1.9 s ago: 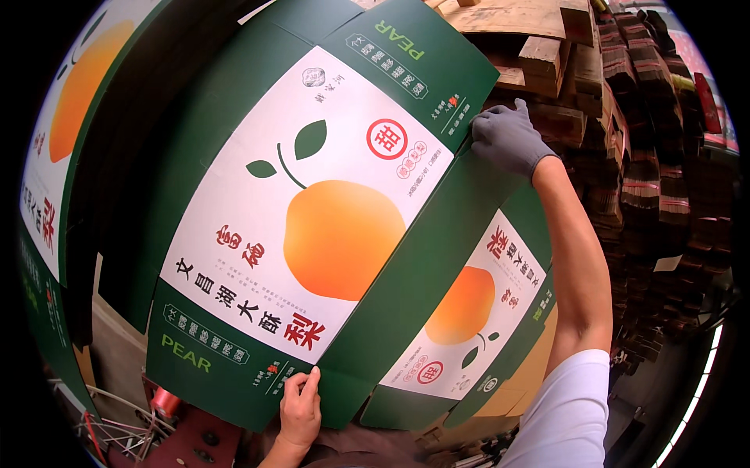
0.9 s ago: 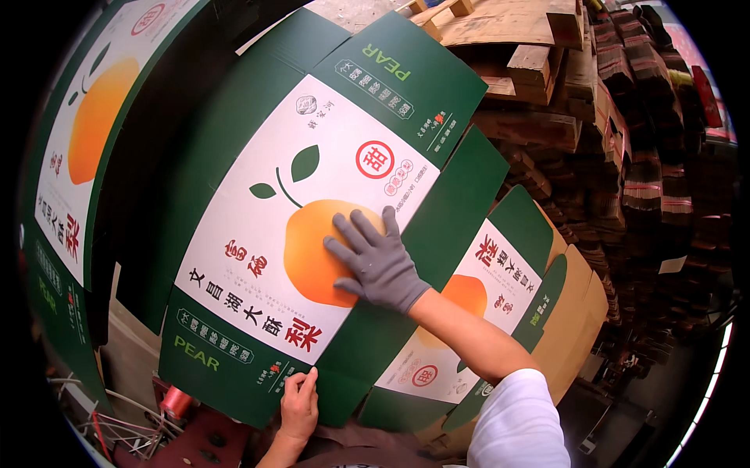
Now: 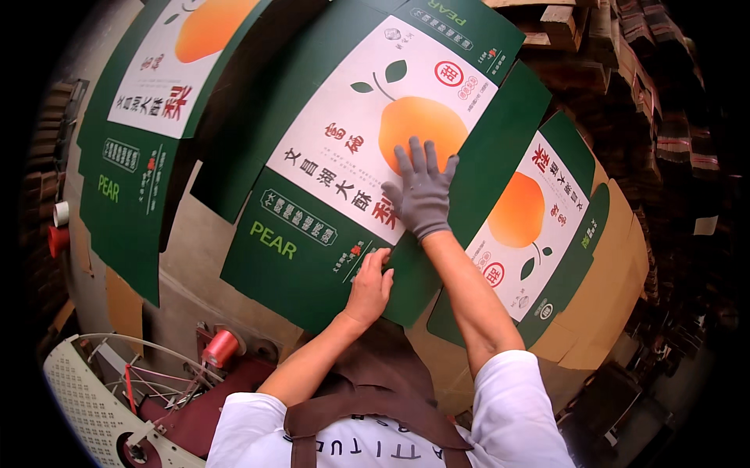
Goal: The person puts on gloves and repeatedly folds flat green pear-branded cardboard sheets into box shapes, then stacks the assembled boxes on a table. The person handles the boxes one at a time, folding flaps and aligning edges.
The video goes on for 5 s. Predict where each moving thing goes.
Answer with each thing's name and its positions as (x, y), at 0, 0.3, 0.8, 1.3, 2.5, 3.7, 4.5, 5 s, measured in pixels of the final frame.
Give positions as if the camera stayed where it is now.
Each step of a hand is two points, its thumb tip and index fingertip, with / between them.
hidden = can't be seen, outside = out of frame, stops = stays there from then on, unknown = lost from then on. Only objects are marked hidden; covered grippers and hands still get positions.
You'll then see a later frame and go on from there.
green carton sheet with PEAR lettering: (182, 41) (182, 41) (189, 66) (245, 89) (177, 39) (392, 109) (379, 117) (379, 117)
green pear carton sheet with rounded flap: (600, 281) (600, 281) (600, 281) (600, 281) (600, 281) (600, 281) (587, 283) (664, 315)
left hand: (389, 272)/(389, 255) (259, 269)/(246, 242) (201, 285)/(187, 255) (155, 297)/(137, 286) (82, 358)/(73, 350) (302, 257)/(298, 231) (350, 234)/(340, 203) (408, 259)/(396, 233)
right hand: (387, 184)/(400, 147) (381, 208)/(396, 171) (296, 115)/(308, 108) (311, 115)/(314, 110) (293, 97)/(288, 102) (527, 310)/(526, 307) (582, 359)/(578, 363) (669, 431)/(669, 428)

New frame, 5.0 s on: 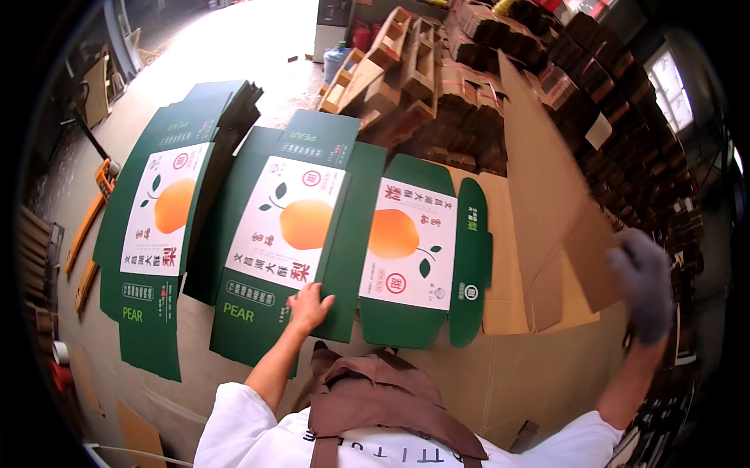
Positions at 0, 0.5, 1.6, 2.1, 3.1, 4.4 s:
green pear carton sheet with rounded flap: (545, 211) (387, 217) (383, 249) (391, 248) (394, 246) (385, 231)
left hand: (334, 298)/(322, 286) (343, 275)/(343, 280) (322, 323)/(318, 308) (328, 320)/(325, 301) (329, 320)/(325, 301) (326, 327)/(324, 310)
right hand: (616, 256)/(618, 257) (336, 292)/(344, 290) (388, 154)/(388, 152) (385, 146)/(386, 145) (386, 145)/(386, 143) (367, 164)/(369, 162)

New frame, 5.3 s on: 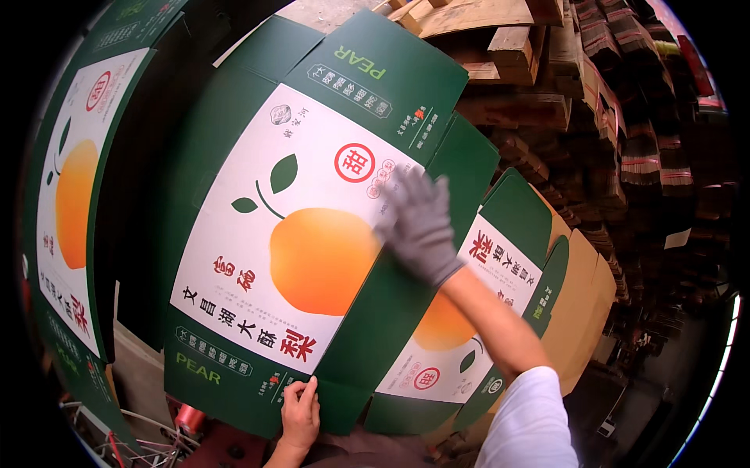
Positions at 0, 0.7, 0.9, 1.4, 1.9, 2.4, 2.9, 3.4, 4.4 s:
green carton sheet with PEAR lettering: (68, 205) (68, 205) (68, 205) (68, 205) (94, 261) (263, 295) (273, 238) (290, 271) (290, 271)
left hand: (314, 397)/(314, 380) (313, 391)/(313, 375) (318, 388)/(318, 372) (161, 390)/(131, 372) (186, 436)/(172, 422) (269, 425)/(269, 412) (270, 380)/(261, 357) (292, 354)/(280, 312) (458, 429)/(456, 406)
right hand: (384, 220)/(386, 181) (369, 169)/(386, 132) (321, 242)/(337, 197) (292, 330)/(302, 292) (171, 291)/(179, 271) (334, 321)/(333, 307) (444, 373)/(446, 362) (527, 387)/(532, 387) outside

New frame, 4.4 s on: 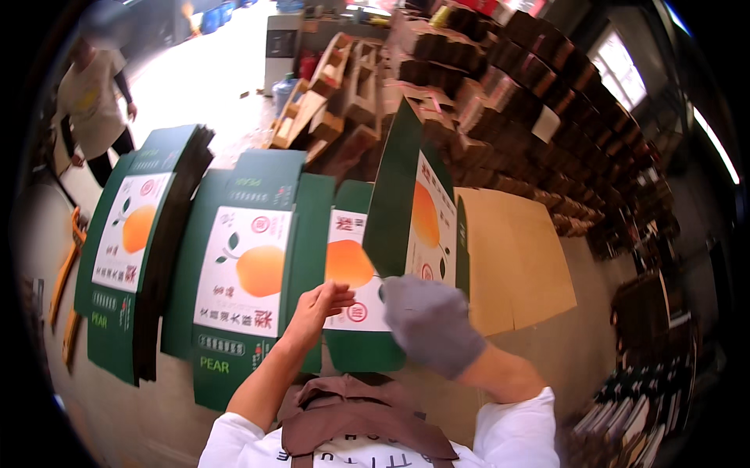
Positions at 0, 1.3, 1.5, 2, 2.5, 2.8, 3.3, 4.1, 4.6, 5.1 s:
green pear carton sheet with rounded flap: (422, 216) (362, 270) (355, 272) (345, 270) (347, 269) (345, 268) (345, 268) (333, 271) (334, 261) (347, 270)
left hand: (324, 283)/(337, 288) (301, 355)/(293, 350) (298, 357)/(289, 347) (293, 360)/(284, 343) (293, 358)/(284, 341) (293, 357)/(284, 340) (293, 357)/(284, 340) (298, 364)/(288, 349) (294, 361)/(286, 347) unknown
right hand: (394, 302)/(395, 293) (326, 170)/(326, 166) (319, 171)/(319, 168) (308, 169)/(310, 165) (313, 165)/(316, 164) (312, 166)/(315, 163) (312, 167)/(316, 165) (305, 182)/(303, 179) (302, 193)/(306, 190) (302, 196)/(306, 193)

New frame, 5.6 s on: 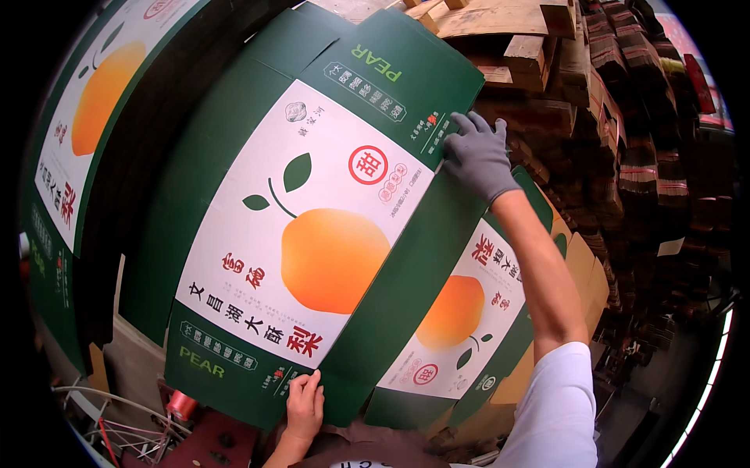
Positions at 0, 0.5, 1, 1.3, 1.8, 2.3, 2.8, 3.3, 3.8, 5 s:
green carton sheet with PEAR lettering: (299, 228) (299, 228) (299, 228) (299, 228) (297, 208) (286, 198) (216, 355) (216, 355) (216, 355) hidden
green pear carton sheet with rounded flap: (449, 311) (448, 317) (448, 317) (448, 317) (454, 317) (448, 285) (445, 309) stops
green carton sheet with PEAR lettering: (91, 108) (91, 108) (91, 108) (91, 108) (91, 108) (91, 108) (91, 108) (98, 130) (156, 133) (296, 230)
left hand: (320, 390)/(318, 373) (321, 388)/(318, 372) (323, 379)/(320, 362) (269, 391)/(249, 374) (195, 366)/(203, 355) (199, 353)/(213, 345) (84, 356)/(72, 353) (66, 318)/(51, 306) (119, 379)/(105, 368) (277, 348)/(273, 323)
right hand: (444, 166)/(450, 152) (391, 165)/(399, 125) (337, 243)/(356, 203) (295, 323)/(307, 285) (395, 368)/(425, 361) (416, 373)/(401, 362) (226, 345)/(191, 298) (114, 288)/(97, 222) (232, 234)/(244, 222) (508, 389)/(510, 389)

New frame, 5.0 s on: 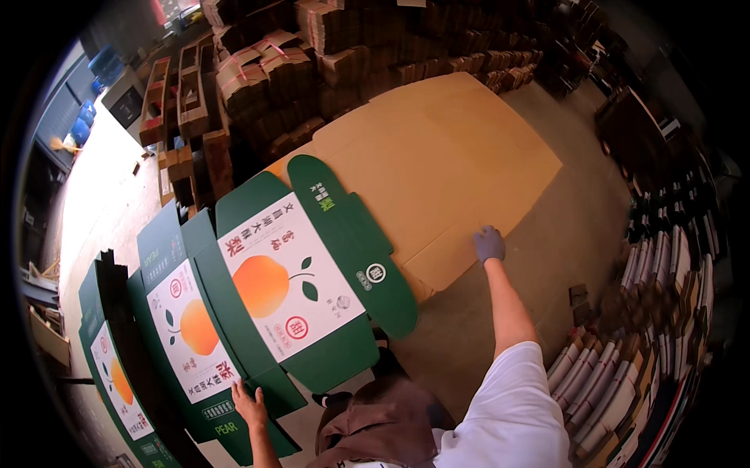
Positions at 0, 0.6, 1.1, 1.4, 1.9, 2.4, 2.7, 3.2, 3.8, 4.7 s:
green pear carton sheet with rounded flap: (416, 181) (420, 177) (427, 181) (417, 145) (182, 331) (235, 295) (237, 293) (253, 300) (264, 291) (258, 290)
left hand: (258, 393)/(239, 381) (260, 394)/(233, 379) (265, 393)/(236, 381) (268, 386)/(240, 377) (226, 364)/(254, 360) (281, 381)/(281, 380) (291, 401)/(292, 399) (274, 399)/(261, 390) (272, 395)/(257, 381) (274, 395)/(259, 379)
right hand: (475, 235)/(482, 230) (505, 219)/(518, 217) (525, 203)/(526, 203) (613, 116)/(611, 121) (242, 386)/(244, 386) (217, 284)/(215, 279) (198, 236)/(191, 240) (196, 206)/(196, 204) stops

